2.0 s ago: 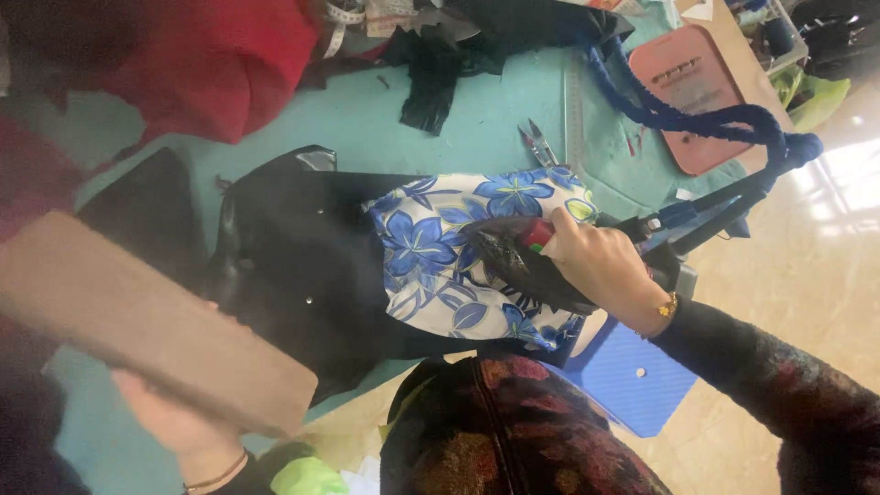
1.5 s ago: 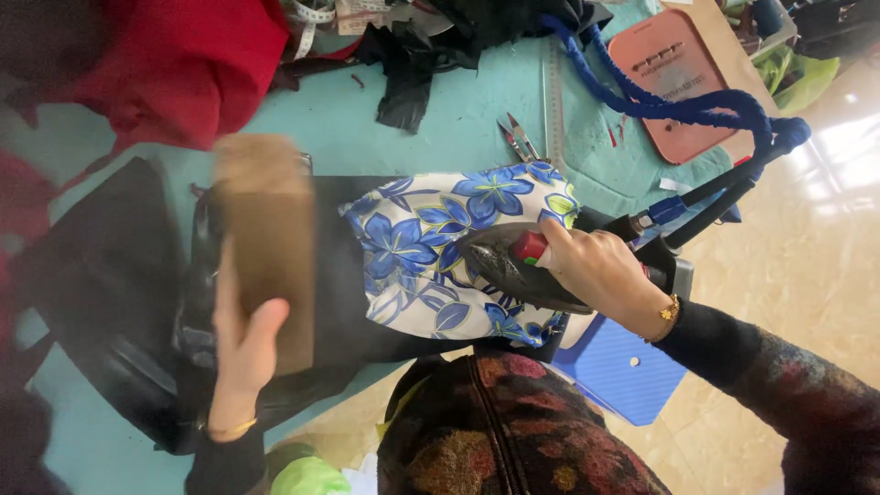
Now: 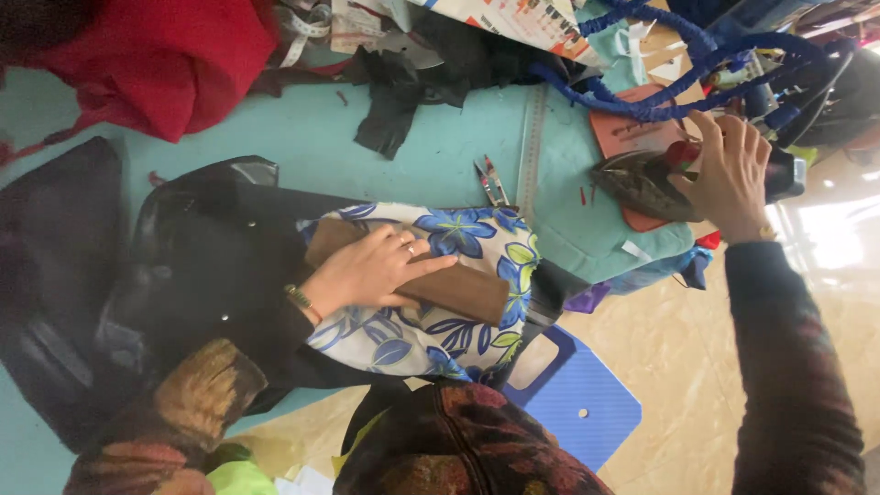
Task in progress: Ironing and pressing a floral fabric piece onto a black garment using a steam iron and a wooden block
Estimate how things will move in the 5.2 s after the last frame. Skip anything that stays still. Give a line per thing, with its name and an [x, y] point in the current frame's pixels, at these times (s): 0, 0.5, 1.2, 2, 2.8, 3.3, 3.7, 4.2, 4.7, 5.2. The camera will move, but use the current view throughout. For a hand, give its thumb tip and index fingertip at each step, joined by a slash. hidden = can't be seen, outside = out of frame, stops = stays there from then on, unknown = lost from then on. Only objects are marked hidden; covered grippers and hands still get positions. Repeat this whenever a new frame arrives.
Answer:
wooden block: [407, 272] [387, 137] [352, 126] stops
black garment with leather trim: [241, 275] [241, 275] [241, 275] [241, 275] [269, 316] [292, 318] [312, 325] [311, 323] [277, 331] [341, 307]
left hand: [419, 310]/[456, 254] [401, 173]/[428, 114] [425, 193]/[422, 163] unknown
right hand: [671, 181]/[694, 118] [575, 326]/[604, 290] [521, 282]/[526, 280] [558, 257]/[562, 243] [521, 255]/[523, 239] [561, 270]/[561, 276] [588, 273]/[590, 283] [557, 277]/[559, 293] [576, 280]/[583, 308] [578, 289]/[581, 314]

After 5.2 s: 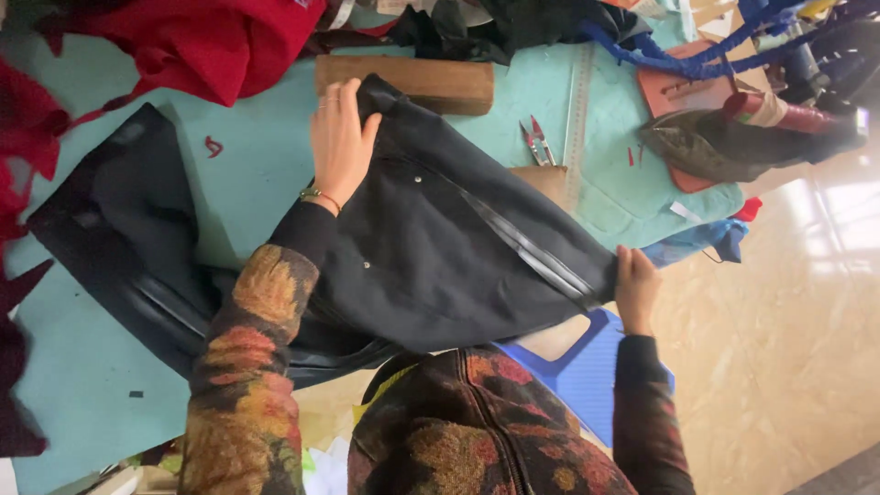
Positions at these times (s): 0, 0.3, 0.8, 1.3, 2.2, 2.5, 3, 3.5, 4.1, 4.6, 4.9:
black garment with leather trim: [419, 247] [421, 245] [397, 253] [392, 262] [416, 252] [440, 243] [444, 262] [437, 256] [411, 253] stops
left hand: [375, 114]/[358, 87] [441, 242]/[438, 201] [444, 277]/[437, 223] [406, 223]/[404, 172] [435, 231]/[424, 197] [443, 245]/[445, 205] [466, 274]/[470, 226] [432, 236]/[434, 207] [422, 162]/[427, 153] [363, 74]/[405, 92] [406, 129]/[428, 128]
right hand: [627, 248]/[630, 274] [621, 242]/[626, 245] [453, 240]/[455, 207] [454, 299]/[457, 241] [614, 279]/[611, 266] [610, 267]/[599, 258] [674, 285]/[661, 306] [626, 261]/[643, 250] [449, 284]/[453, 227] stops

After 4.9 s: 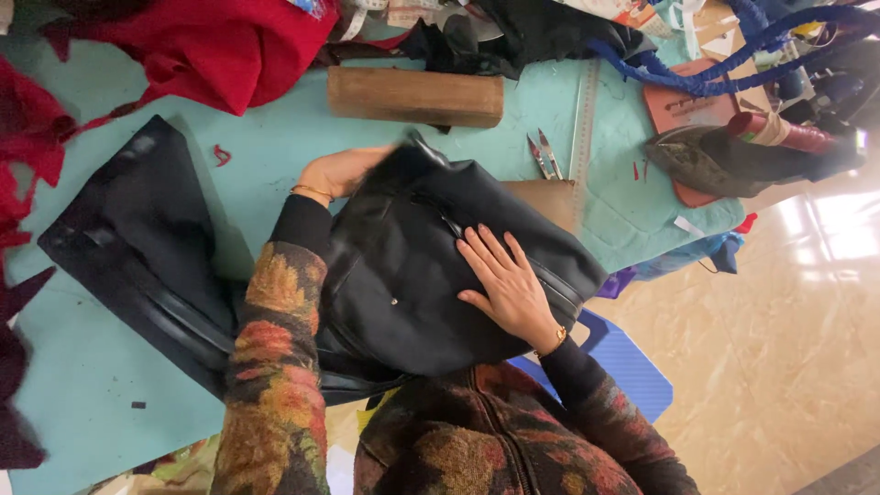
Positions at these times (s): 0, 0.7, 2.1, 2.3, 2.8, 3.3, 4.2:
left hand: [413, 142]/[434, 141] [396, 204]/[417, 163] [346, 181]/[323, 175] [341, 171]/[324, 183] [295, 194]/[284, 173] [441, 264]/[442, 213] [434, 281]/[442, 224]
right hand: [455, 299]/[458, 242] [455, 298]/[458, 242] [454, 298]/[459, 242] [453, 298]/[458, 243] [455, 298]/[458, 243] [454, 299]/[454, 246] [525, 339]/[529, 299]

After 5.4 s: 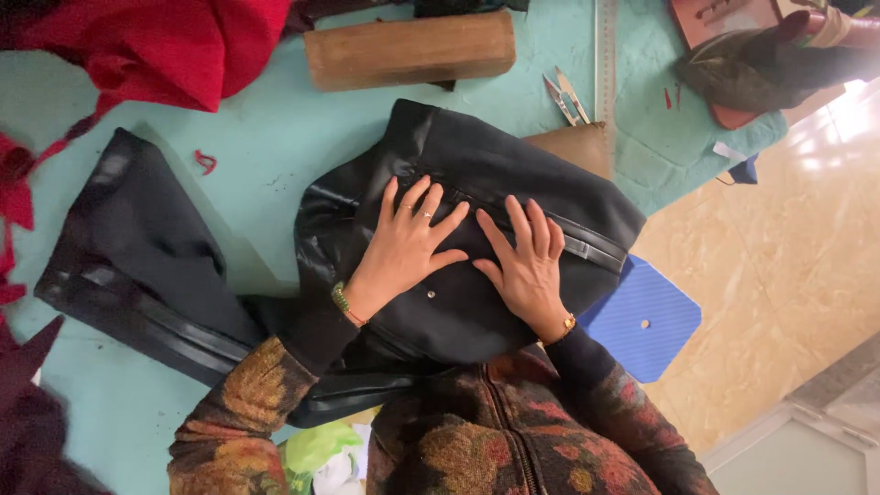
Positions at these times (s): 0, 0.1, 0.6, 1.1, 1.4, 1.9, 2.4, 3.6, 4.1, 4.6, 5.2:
blue and white floral cloth: outside outside outside outside outside [552, 217] [524, 205] [524, 209] [527, 212] [538, 231] [545, 230]
black garment with leather trim: [440, 254] [441, 254] [447, 275] stops
left hand: [471, 258]/[465, 205] [456, 234]/[448, 196] [290, 26]/outside outside outside [600, 316]/[608, 293] [472, 236]/[472, 193] [492, 254]/[482, 201] [511, 276]/[496, 208] [533, 283]/[510, 224] [478, 263]/[486, 246]
right hand: [471, 266]/[479, 216] [471, 269]/[481, 215] [473, 266]/[485, 214] [472, 264]/[483, 213] [472, 266]/[484, 215] [467, 273]/[486, 233] [474, 280]/[488, 254] [503, 308]/[510, 271] [584, 285]/[568, 268] [603, 268]/[591, 248] [487, 291]/[473, 200]

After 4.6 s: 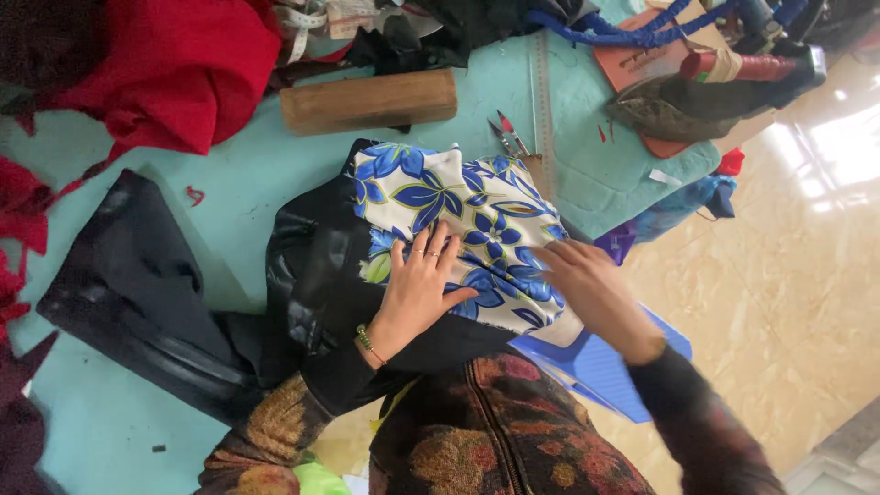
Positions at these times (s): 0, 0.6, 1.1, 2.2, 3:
blue and white floral cloth: [461, 234] [464, 224] [501, 216] [486, 214] [460, 217]
left hand: [479, 292]/[457, 239] [427, 273]/[430, 256] [413, 226]/[407, 190] [464, 245]/[468, 214] [461, 243]/[448, 200]
right hand: [542, 277]/[529, 258] [431, 296]/[418, 216] [504, 173]/[503, 192] [432, 287]/[436, 240] [429, 292]/[422, 239]

